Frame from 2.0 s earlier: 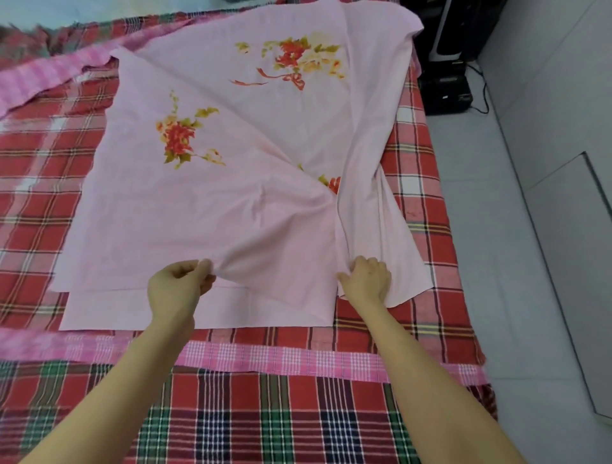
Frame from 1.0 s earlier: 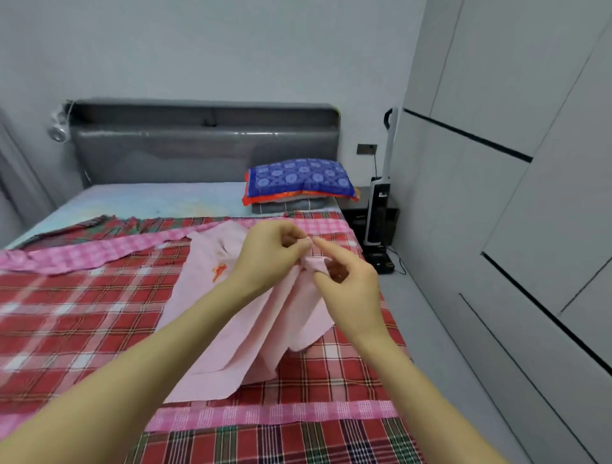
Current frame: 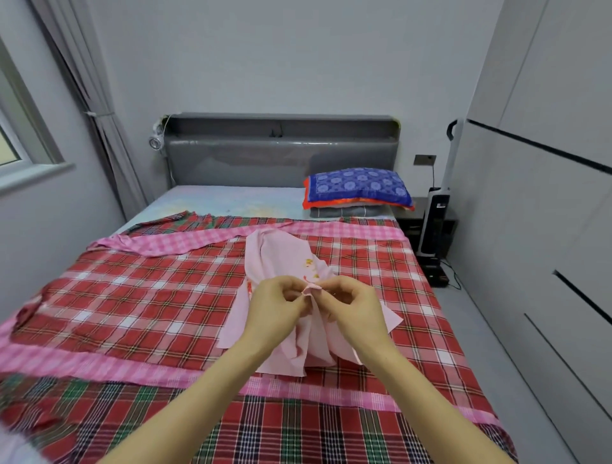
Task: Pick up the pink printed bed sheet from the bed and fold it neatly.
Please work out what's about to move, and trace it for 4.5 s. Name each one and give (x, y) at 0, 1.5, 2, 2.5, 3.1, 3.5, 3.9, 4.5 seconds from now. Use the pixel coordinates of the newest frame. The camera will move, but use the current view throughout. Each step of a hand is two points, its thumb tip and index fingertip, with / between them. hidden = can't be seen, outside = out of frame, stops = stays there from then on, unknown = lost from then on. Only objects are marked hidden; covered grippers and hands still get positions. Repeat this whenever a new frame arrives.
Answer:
pink floral bed sheet: (304, 320) (307, 310) (302, 247) (306, 211) (333, 271) (350, 293) (350, 325) (333, 376)
left hand: (308, 294)/(316, 293) (302, 243)/(304, 227) (279, 189)/(278, 187) (265, 157)/(286, 153) (316, 222)/(304, 243) (324, 261)/(320, 263) (304, 266)/(310, 283) (336, 282)/(342, 290)
right hand: (310, 287)/(309, 289) (307, 246)/(299, 249) (302, 75)/(308, 103) outside (352, 20)/(355, 58) (401, 77)/(388, 109) (427, 190)/(426, 208) (324, 292)/(328, 297)

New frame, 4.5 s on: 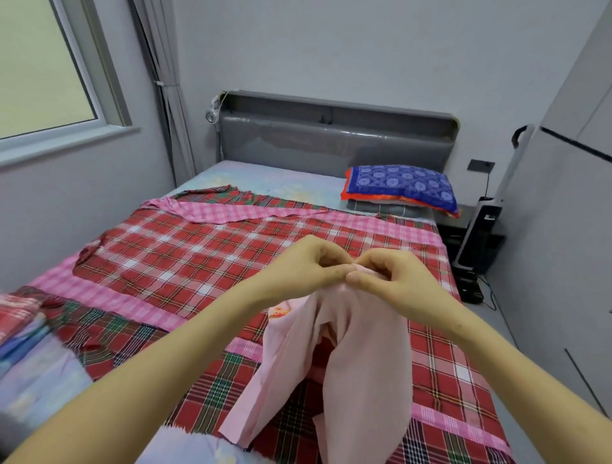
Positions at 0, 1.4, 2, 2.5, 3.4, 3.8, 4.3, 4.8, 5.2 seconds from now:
pink floral bed sheet: (339, 354) (343, 274) (223, 297) (225, 343) (182, 138) (186, 280) (216, 360) (249, 334) (291, 352)
left hand: (358, 267)/(362, 276) (231, 279)/(239, 278) (88, 133)/(83, 136) (148, 251)/(145, 257) (114, 77)/(116, 82) (125, 302)/(104, 310) outside (241, 394)/(238, 400) (340, 406)/(346, 410)
right hand: (344, 275)/(348, 280) (395, 106)/(400, 118) (399, 286)/(392, 279) (345, 307)/(353, 305) (351, 168)/(356, 169) (348, 382)/(337, 371) outside outside outside

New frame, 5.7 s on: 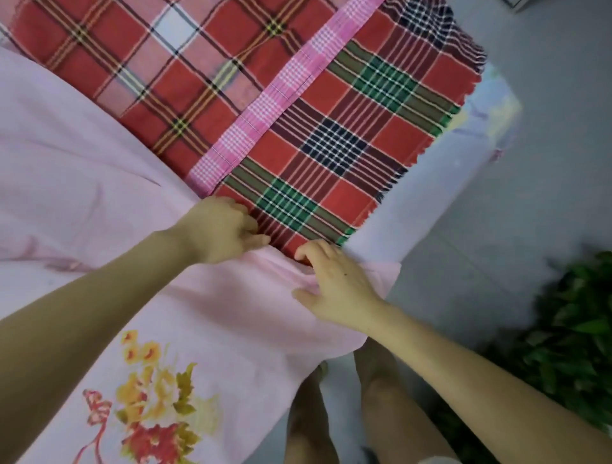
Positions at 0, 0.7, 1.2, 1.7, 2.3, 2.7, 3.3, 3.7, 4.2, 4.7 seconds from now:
pink floral bed sheet: (143, 311) (184, 243) (186, 301) (195, 293) (107, 259) (39, 244) outside outside outside (2, 142)
left hand: (270, 234)/(245, 243) (275, 214)/(273, 211) (211, 202)/(207, 199) (245, 171)/(240, 169) (167, 190)/(171, 185) (24, 130)/(15, 137) outside outside outside outside
right hand: (294, 290)/(297, 262) (395, 266)/(395, 260) (398, 297)/(400, 305) (403, 270)/(398, 280) (207, 192)/(208, 169) (191, 155)/(193, 151) (33, 21)/outside (66, 31)/outside stops

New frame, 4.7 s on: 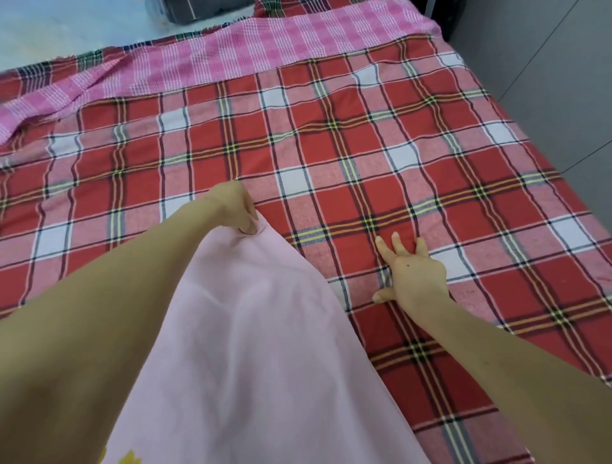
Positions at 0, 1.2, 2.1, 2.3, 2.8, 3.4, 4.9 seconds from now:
pink floral bed sheet: (244, 368) outside outside hidden hidden hidden hidden
right hand: (371, 294)/(377, 229) outside outside outside unknown

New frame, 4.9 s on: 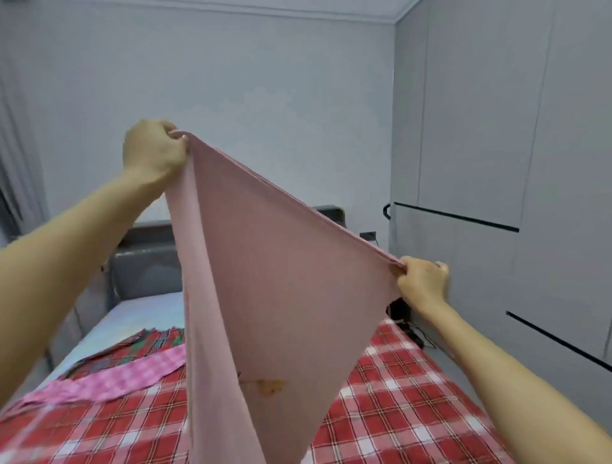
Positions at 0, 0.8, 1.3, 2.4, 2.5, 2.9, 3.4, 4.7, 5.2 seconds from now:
pink floral bed sheet: (268, 316) (283, 266) (259, 291) (265, 411) (267, 439) outside outside outside outside
left hand: (182, 138)/(183, 149) (131, 170)/(131, 170) (169, 219)/(171, 226) outside outside outside outside outside outside
right hand: (405, 267)/(398, 271) (376, 144)/(376, 150) (328, 214)/(329, 216) (382, 393)/(383, 397) (389, 425)/(392, 431) outside outside outside (334, 462)/(336, 453)

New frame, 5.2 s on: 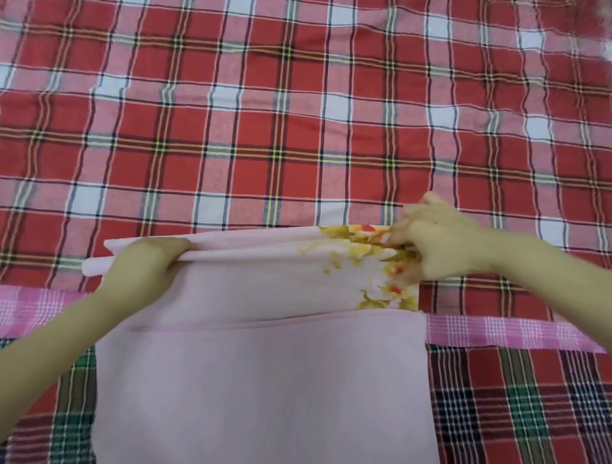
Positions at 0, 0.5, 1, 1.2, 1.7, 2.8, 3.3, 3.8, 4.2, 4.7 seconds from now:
pink floral bed sheet: (263, 349) (264, 332) (260, 328) (261, 327) (277, 335) (256, 438) (269, 379) (269, 361) (265, 385) (258, 324)
left hand: (185, 259)/(189, 258) (189, 242)/(187, 239) (193, 245)/(183, 244) (193, 246)/(182, 246) (150, 235)/(137, 243) (103, 342)/(87, 346) (107, 279)/(76, 268) outside outside (67, 298)/(81, 298)
right hand: (396, 284)/(398, 256) (392, 204)/(394, 211) (395, 223)/(398, 229) (411, 212)/(413, 223) (385, 215)/(394, 218) (434, 333)/(433, 319) (401, 240)/(424, 217) outside outside (434, 282)/(425, 278)

